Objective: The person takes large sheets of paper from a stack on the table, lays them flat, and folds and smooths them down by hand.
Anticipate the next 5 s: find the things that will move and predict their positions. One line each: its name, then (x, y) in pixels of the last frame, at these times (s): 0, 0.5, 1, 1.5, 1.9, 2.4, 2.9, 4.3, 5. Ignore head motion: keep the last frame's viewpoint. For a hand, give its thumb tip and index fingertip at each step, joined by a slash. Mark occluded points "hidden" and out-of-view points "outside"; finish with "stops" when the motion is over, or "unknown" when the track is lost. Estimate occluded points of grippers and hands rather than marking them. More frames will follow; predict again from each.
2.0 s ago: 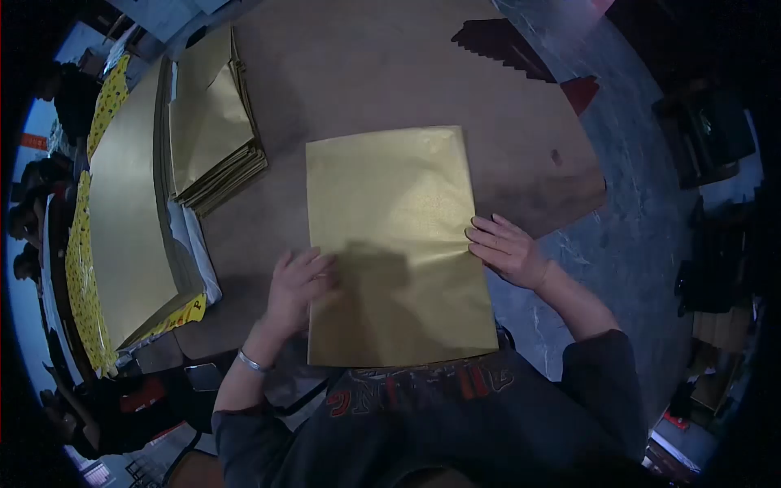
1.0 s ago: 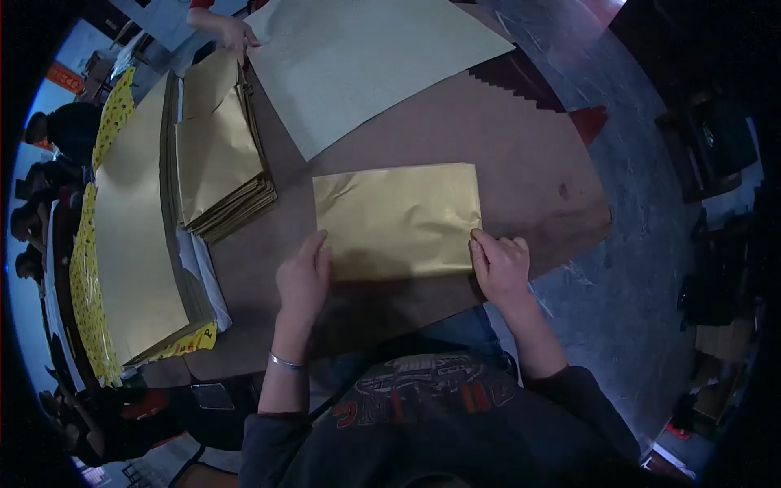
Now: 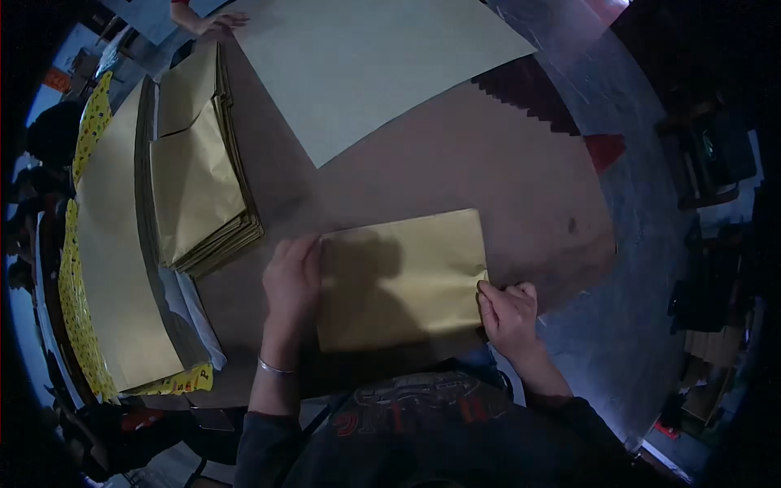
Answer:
left hand: (315, 250)/(315, 234) (314, 240)/(306, 227) (317, 247)/(304, 232) (316, 244)/(312, 238) (313, 244)/(308, 238) (365, 289)/(361, 265) (390, 295)/(373, 252) (382, 303)/(362, 264) (414, 273)/(409, 237)
right hand: (482, 296)/(482, 286) (479, 296)/(481, 284) (478, 304)/(481, 289) (477, 300)/(480, 284) (449, 296)/(453, 249) (437, 240)/(436, 227) (437, 240)/(436, 227) (445, 259)/(439, 220) (462, 341)/(454, 298)

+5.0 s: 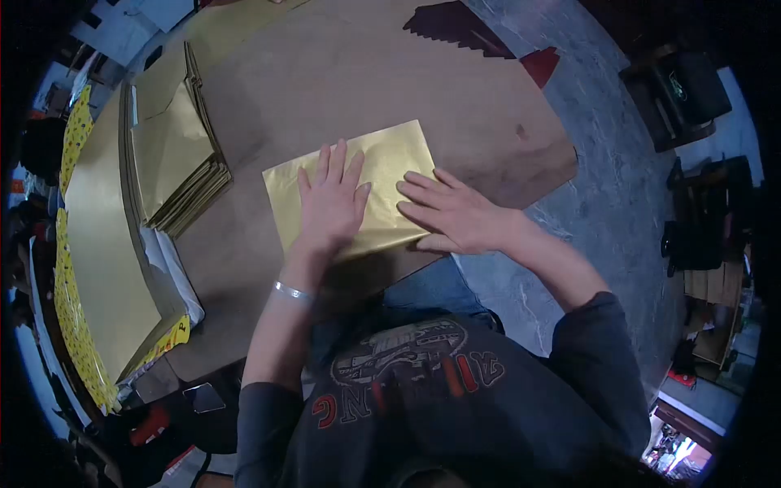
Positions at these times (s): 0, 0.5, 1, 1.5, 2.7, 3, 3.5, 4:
left hand: (365, 185)/(356, 153) (365, 186)/(355, 152) (362, 186)/(353, 151) (413, 238)/(426, 220) (370, 307)/(373, 247) (334, 318)/(321, 262) (329, 314)/(317, 266) (327, 309)/(315, 266)
right hand: (422, 242)/(405, 200) (459, 265)/(451, 227) (360, 181)/(365, 138) (394, 162)/(385, 129) (394, 164)/(385, 130) (392, 166)/(384, 130) (340, 266)/(316, 227) (395, 180)/(394, 138)

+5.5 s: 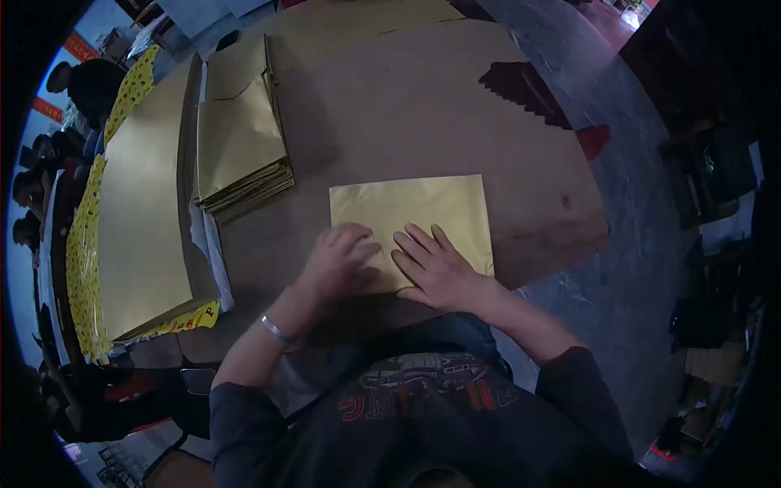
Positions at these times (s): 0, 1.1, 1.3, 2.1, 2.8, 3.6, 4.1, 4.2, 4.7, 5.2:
folded gold paper sheet: (411, 234) (412, 235) (409, 238) (438, 201) (420, 227) (384, 226) (301, 108) (241, 68) (244, 128) (236, 135)
left hand: (372, 274)/(377, 254) (351, 185)/(343, 178) (353, 193)/(340, 187) (334, 174)/(332, 172) (386, 226)/(392, 212) (328, 198)/(339, 188) (246, 106)/(269, 94) (222, 82)/(244, 74) (198, 129)/(195, 135) (209, 135)/(201, 130)
right hand: (402, 295)/(397, 253) (456, 198)/(459, 175) (460, 195)/(467, 173) (503, 142)/(506, 139) (370, 332)/(377, 313) (432, 234)/(443, 240) (349, 180)/(345, 163) (277, 130)/(264, 101) (228, 172)/(215, 156) (253, 124)/(261, 106)

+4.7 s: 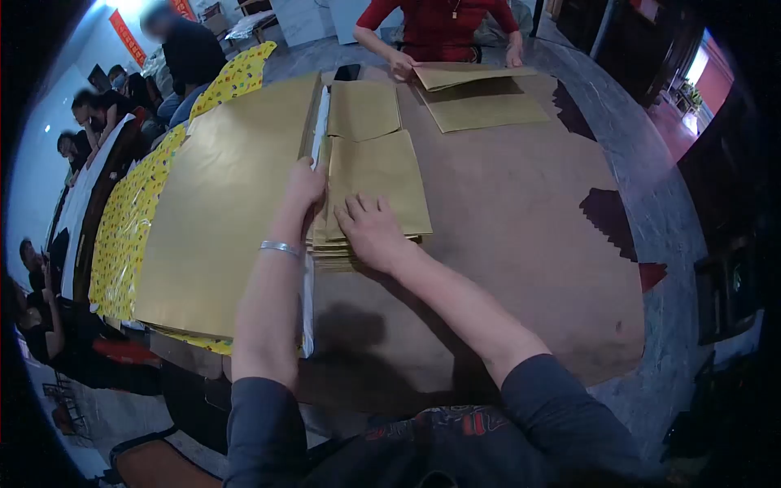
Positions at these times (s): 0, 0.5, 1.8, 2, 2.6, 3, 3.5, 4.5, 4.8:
folded gold paper sheet: (375, 185) (364, 189) (357, 202) stops
large gold paper sheet with pale back: (226, 195) (226, 195) (226, 195) (226, 195) (226, 195) (226, 195) (222, 215) stops
left hand: (321, 162)/(312, 166) (327, 172)/(319, 163) (296, 211)/(291, 197) (260, 304)/(256, 292) (258, 321)/(254, 321) (257, 321)/(258, 319) (256, 322)/(259, 318) (262, 347)/(258, 332) (262, 342)/(258, 329)
right hand: (353, 227)/(343, 205) (399, 193)/(406, 175) (419, 217)/(432, 200) (430, 248)/(443, 220) (440, 292)/(448, 261) (439, 305)/(447, 273) (322, 350)/(300, 331) (296, 348)/(277, 321) (295, 350)/(274, 321)

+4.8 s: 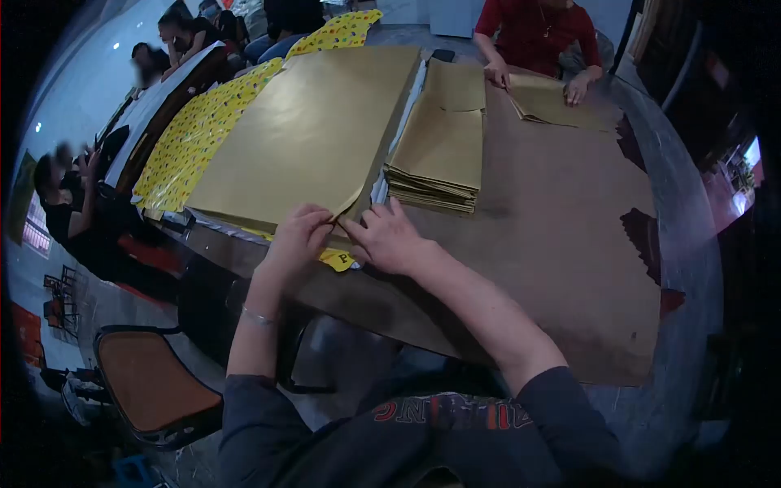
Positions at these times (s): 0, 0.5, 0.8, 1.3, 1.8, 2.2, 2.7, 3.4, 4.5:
large gold paper sheet with pale back: (307, 134) (312, 127) (313, 127) (311, 126) (329, 154) stops
left hand: (330, 230)/(330, 218) (323, 219)/(318, 219) (303, 193)/(303, 196) (320, 190)/(318, 191) (400, 244)/(394, 242) (398, 244)/(383, 242) (391, 235)/(389, 227) (395, 239)/(388, 235) (377, 228)/(376, 231)
right hand: (356, 250)/(346, 218) (355, 249)/(349, 214) (357, 248)/(350, 213) (376, 231)/(376, 200) (415, 244)/(418, 233) (406, 248)/(412, 240) (400, 243)/(405, 233) (402, 244)/(408, 233) (406, 237)/(408, 228)

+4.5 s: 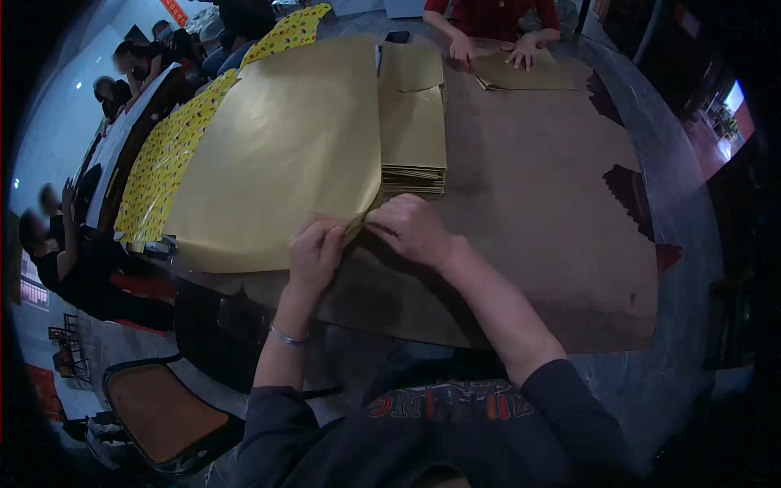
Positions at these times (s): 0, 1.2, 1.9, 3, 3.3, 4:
large gold paper sheet with pale back: (290, 152) (291, 156) (283, 201) (599, 174) (612, 163) (555, 228)
left hand: (339, 227)/(339, 230) (345, 253)/(353, 238) (92, 369)/(83, 350) unknown
right hand: (371, 231)/(372, 222) (382, 209)/(376, 171) (444, 189)/(433, 172) (627, 327)/(621, 337) (623, 288)/(618, 293) (630, 303)/(625, 314)

